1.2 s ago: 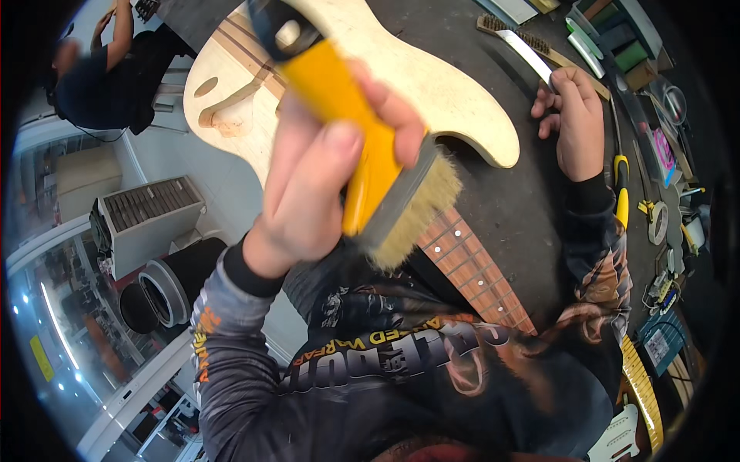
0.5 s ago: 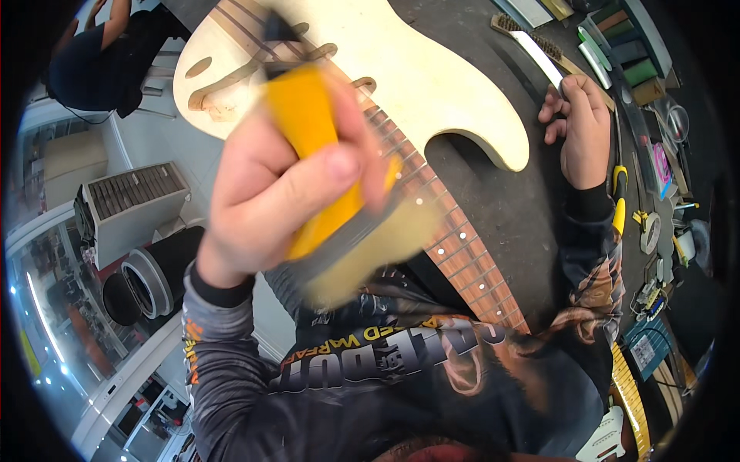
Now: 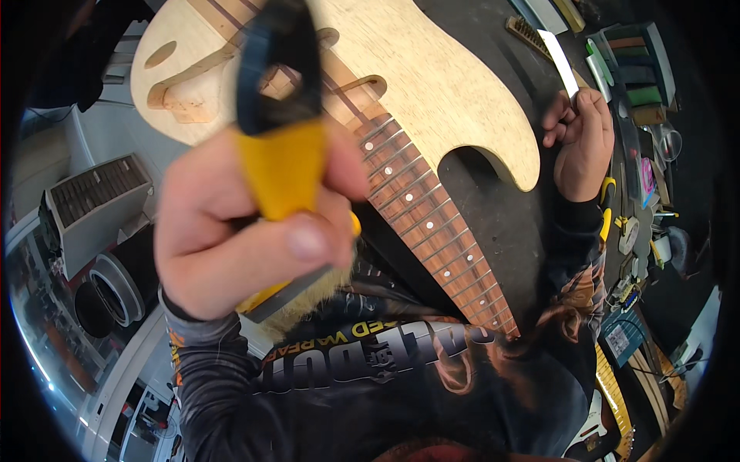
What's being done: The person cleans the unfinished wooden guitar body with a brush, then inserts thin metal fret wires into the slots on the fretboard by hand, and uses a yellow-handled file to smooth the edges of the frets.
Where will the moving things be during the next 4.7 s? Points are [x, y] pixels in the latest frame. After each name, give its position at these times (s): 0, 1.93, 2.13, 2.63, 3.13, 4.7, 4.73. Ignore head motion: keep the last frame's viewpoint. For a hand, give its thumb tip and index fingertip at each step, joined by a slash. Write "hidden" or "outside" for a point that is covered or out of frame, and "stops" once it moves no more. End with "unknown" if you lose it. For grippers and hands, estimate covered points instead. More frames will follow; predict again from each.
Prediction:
yellow-handled paintbrush: [283, 179] hidden hidden [560, 2] stops
thin flat metal blade: [561, 65] [614, 55] [661, 107] [434, 217] [424, 226] [420, 217] [420, 217]
right hand: [582, 90]/[567, 90] [624, 99]/[605, 84] [658, 143]/[644, 120] [452, 205]/[464, 189] [439, 217]/[443, 198] [456, 220]/[446, 201] [456, 221]/[446, 203]

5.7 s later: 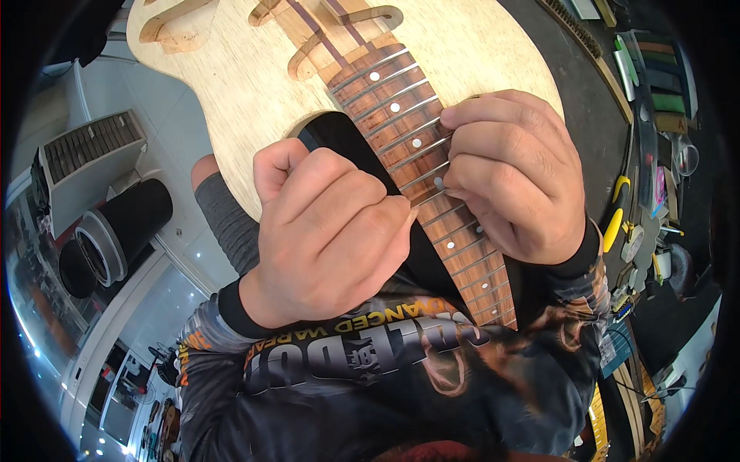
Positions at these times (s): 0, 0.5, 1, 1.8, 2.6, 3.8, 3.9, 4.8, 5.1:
thin flat metal blade: [429, 200] [430, 199] [431, 197] [427, 196] [419, 212] [416, 217] [415, 214] [409, 197] [419, 216]
left hand: [389, 209]/[396, 202] [392, 209]/[399, 204] [392, 204]/[400, 200] [391, 203]/[401, 200] [378, 211]/[389, 210] [377, 221]/[384, 218] [376, 220]/[384, 216] [374, 208]/[379, 202] [385, 226]/[385, 219]
right hand: [456, 189]/[460, 165] [454, 186]/[456, 167] [454, 183]/[457, 166] [448, 187]/[452, 171] [446, 195]/[445, 180] [451, 204]/[441, 187] [451, 204]/[440, 187] [445, 187]/[433, 169] [451, 202]/[440, 182]

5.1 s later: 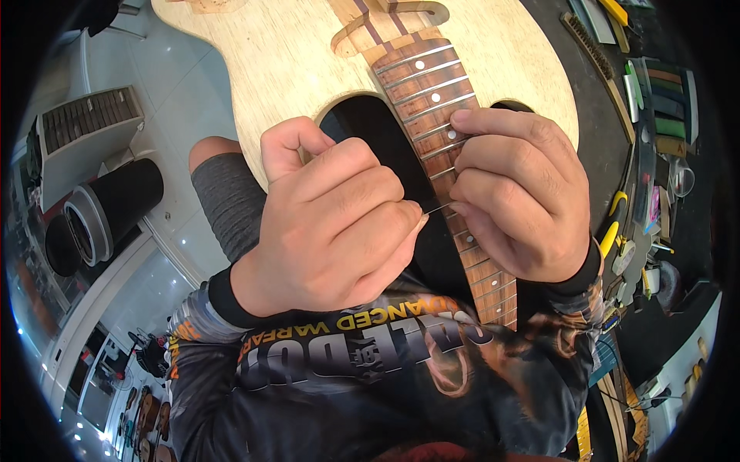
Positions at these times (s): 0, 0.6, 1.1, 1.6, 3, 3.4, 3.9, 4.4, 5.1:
thin flat metal blade: [438, 209] [434, 197] [436, 209] [430, 187] [439, 188] [438, 180] [442, 177] [458, 191] [464, 169]
left hand: [401, 217]/[406, 209] [392, 200]/[402, 197] [398, 212]/[406, 208] [392, 192]/[400, 190] [399, 193]/[410, 192] [400, 185]/[415, 187] [403, 180]/[420, 181] [422, 188]/[438, 195] [427, 171]/[447, 174]
right hand: [467, 199]/[465, 177] [463, 188]/[462, 168] [465, 205]/[462, 181] [464, 187]/[459, 161] [467, 186]/[469, 163] [466, 182]/[470, 153] [465, 176]/[472, 148] [476, 186]/[483, 162] [483, 172]/[495, 152]

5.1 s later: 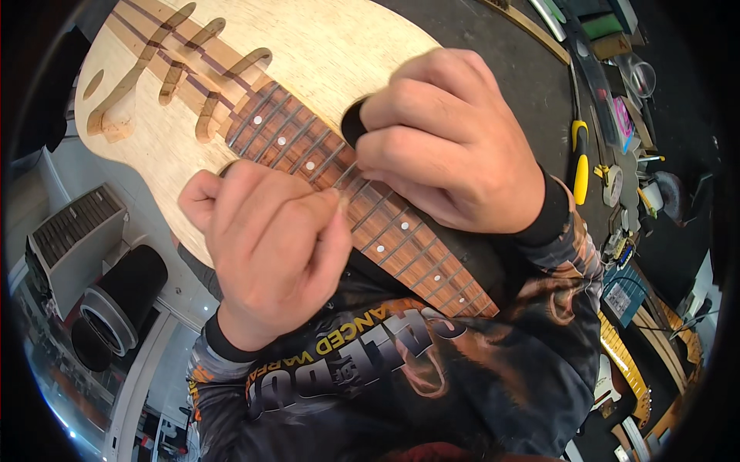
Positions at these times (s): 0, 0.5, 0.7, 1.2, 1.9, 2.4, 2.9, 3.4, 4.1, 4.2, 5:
thin flat metal blade: [354, 185] [374, 189] [375, 187] [372, 184] [356, 167] [367, 176] [366, 176] [368, 171] [355, 149] [357, 149] [366, 172]
left hand: [326, 199]/[330, 201] [341, 208]/[347, 203] [341, 207]/[347, 202] [339, 201]/[346, 199] [314, 193]/[323, 179] [330, 199]/[335, 186] [330, 190]/[333, 186] [328, 186]/[337, 183] [327, 175]/[333, 168] [325, 174]/[330, 168] [327, 187]/[335, 186]
right hand: [383, 175]/[372, 157] [399, 181]/[391, 160] [399, 178]/[391, 157] [402, 169]/[389, 149] [392, 138]/[373, 122] [397, 162]/[389, 144] [395, 157]/[387, 139] [394, 152]/[388, 136] [388, 135]/[380, 120] [390, 131]/[379, 117] unknown

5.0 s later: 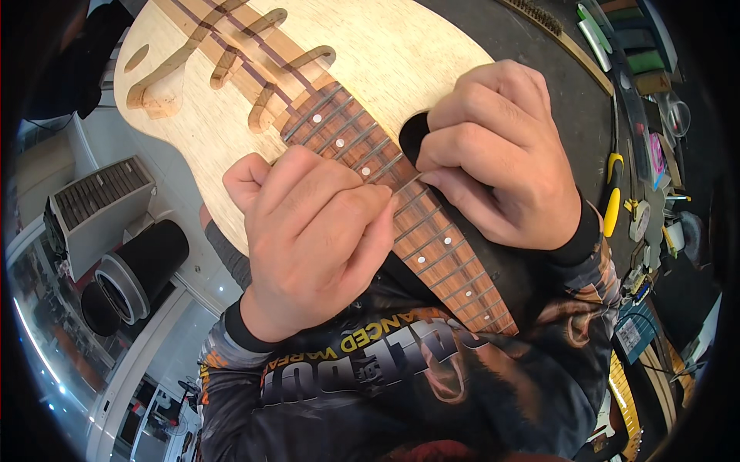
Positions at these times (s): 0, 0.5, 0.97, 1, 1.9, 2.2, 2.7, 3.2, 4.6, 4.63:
thin flat metal blade: [408, 184] [406, 183] [398, 170] [401, 175] [404, 182] [408, 189] [409, 190] [407, 186] [393, 181] [391, 181]

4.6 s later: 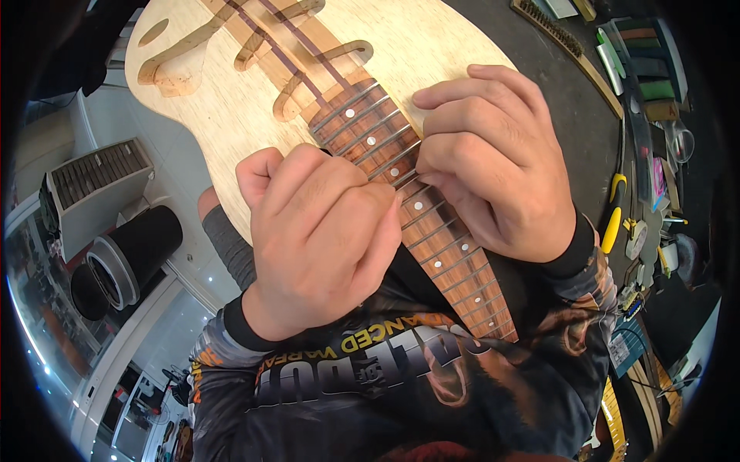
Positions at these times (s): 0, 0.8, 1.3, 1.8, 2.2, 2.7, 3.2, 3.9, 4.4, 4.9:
thin flat metal blade: [409, 184] [423, 193] [419, 166] [412, 146] [422, 136] [423, 138] [423, 131] [426, 127] [429, 137] [428, 139]
left hand: [380, 202]/[388, 200] [390, 203]/[399, 205] [388, 189]/[393, 183] unknown
right hand: [434, 176]/[432, 164] [439, 181]/[441, 169] [442, 161]/[445, 150] [457, 132]/[463, 131] [463, 123]/[467, 124] [476, 129]/[474, 130] [481, 127]/[477, 130] [480, 122]/[474, 121] [481, 129]/[478, 131] [479, 133]/[478, 134]

